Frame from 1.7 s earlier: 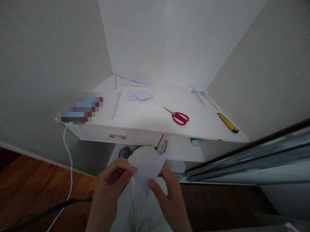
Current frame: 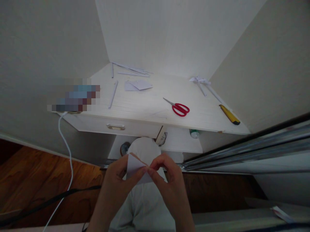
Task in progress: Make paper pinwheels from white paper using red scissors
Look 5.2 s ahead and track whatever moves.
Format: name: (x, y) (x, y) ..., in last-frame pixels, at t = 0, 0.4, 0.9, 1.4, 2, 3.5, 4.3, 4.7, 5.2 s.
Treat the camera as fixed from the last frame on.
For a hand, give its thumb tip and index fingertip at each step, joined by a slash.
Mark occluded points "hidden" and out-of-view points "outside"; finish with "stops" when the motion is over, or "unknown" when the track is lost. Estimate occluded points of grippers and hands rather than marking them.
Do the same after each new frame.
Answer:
white paper square: (139, 169) (112, 163) (131, 167) (112, 162) (156, 170) (158, 171) (170, 169) (197, 165) (154, 160)
left hand: (145, 166)/(142, 171) (114, 150)/(108, 152) (137, 158)/(133, 163) (118, 152)/(113, 155) (140, 161)/(139, 162) (148, 168)/(150, 173) (147, 167)/(149, 172) (141, 159)/(143, 161) (146, 159)/(145, 164)
right hand: (150, 168)/(151, 171) (162, 165)/(163, 168) (150, 167)/(152, 171) (163, 166)/(164, 169) (162, 164)/(166, 168) (152, 167)/(155, 172) (172, 160)/(176, 165) (193, 153)/(197, 160) (148, 157)/(152, 161)

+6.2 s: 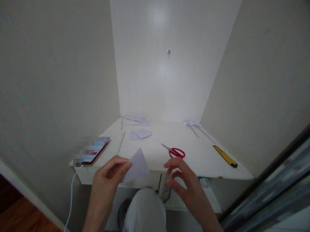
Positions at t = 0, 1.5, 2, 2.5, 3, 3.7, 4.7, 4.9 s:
white paper square: (137, 168) (154, 128) (155, 127) (151, 127) (150, 126) (153, 129) (151, 130) (150, 131)
left hand: (130, 163)/(128, 166) (153, 135)/(150, 123) (153, 129)/(154, 128) (150, 126)/(150, 126) (149, 125)/(150, 125) (153, 129)/(153, 128) stops
right hand: (167, 178)/(167, 170) (154, 130)/(158, 134) (154, 129)/(158, 133) (156, 130)/(156, 132) (157, 128)/(157, 131) (153, 131)/(153, 131) (155, 130)/(153, 126) (154, 131)/(150, 128)

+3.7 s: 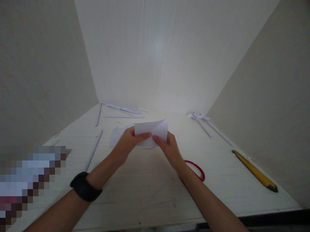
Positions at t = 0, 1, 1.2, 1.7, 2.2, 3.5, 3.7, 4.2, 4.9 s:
white paper square: (152, 132) (148, 133) (146, 136) (144, 135) (150, 139) (152, 135) (154, 135) (153, 132) (151, 135)
left hand: (153, 133)/(151, 129) (152, 133)/(151, 129) (150, 131)/(150, 130) (147, 128)/(150, 128) (151, 140)/(150, 133) (147, 137)/(147, 139) (147, 136)/(147, 139) (146, 133)/(146, 133) (149, 136)/(150, 133)
right hand: (153, 135)/(151, 134) (155, 134)/(152, 127) (155, 137)/(146, 131) (158, 140)/(144, 132) (159, 131)/(155, 129) (150, 135)/(150, 137) (151, 134)/(151, 136) (151, 134)/(152, 136) (154, 133)/(155, 136)

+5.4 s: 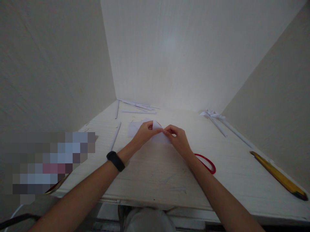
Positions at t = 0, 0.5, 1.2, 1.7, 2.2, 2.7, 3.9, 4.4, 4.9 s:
white paper square: (160, 133) (161, 133) (162, 132) (160, 132) (160, 132) (159, 132) (159, 140) (158, 139) (157, 135)
left hand: (163, 127)/(163, 125) (164, 127)/(162, 128) (163, 126)/(163, 128) (161, 126)/(161, 127) (159, 123)/(159, 123) (157, 123)/(156, 120) unknown
right hand: (162, 131)/(164, 135) (164, 129)/(163, 132) (164, 129)/(165, 131) (165, 129)/(166, 131) (166, 129)/(167, 131) (165, 129)/(165, 132) (161, 132)/(162, 132) (161, 132)/(161, 130) (169, 127)/(169, 124)

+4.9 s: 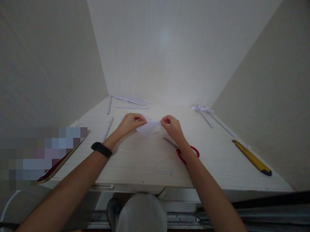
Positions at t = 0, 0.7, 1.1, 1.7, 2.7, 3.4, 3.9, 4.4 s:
white paper square: (147, 128) (150, 130) (152, 127) (155, 123) (156, 118) (155, 115) (160, 117) (158, 116)
left hand: (147, 122)/(147, 119) (149, 123)/(150, 120) (148, 122)/(148, 119) (142, 117)/(141, 113) (151, 122)/(150, 119) (151, 120)/(151, 117) (154, 123)/(155, 121) (154, 122)/(155, 120)
right hand: (159, 119)/(159, 117) (154, 123)/(155, 124) (157, 120)/(158, 120) (163, 116)/(163, 116) (158, 117)/(156, 117) (161, 116)/(158, 120) (158, 119)/(156, 121) (156, 120)/(156, 122)

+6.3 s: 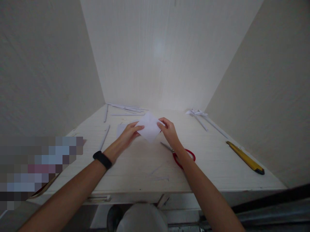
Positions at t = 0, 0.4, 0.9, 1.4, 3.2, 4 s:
white paper square: (149, 127) (150, 132) (149, 134) (141, 125) hidden outside
right hand: (155, 122)/(154, 121) (154, 123)/(153, 123) (153, 124)/(152, 124) (179, 146)/(178, 147) unknown

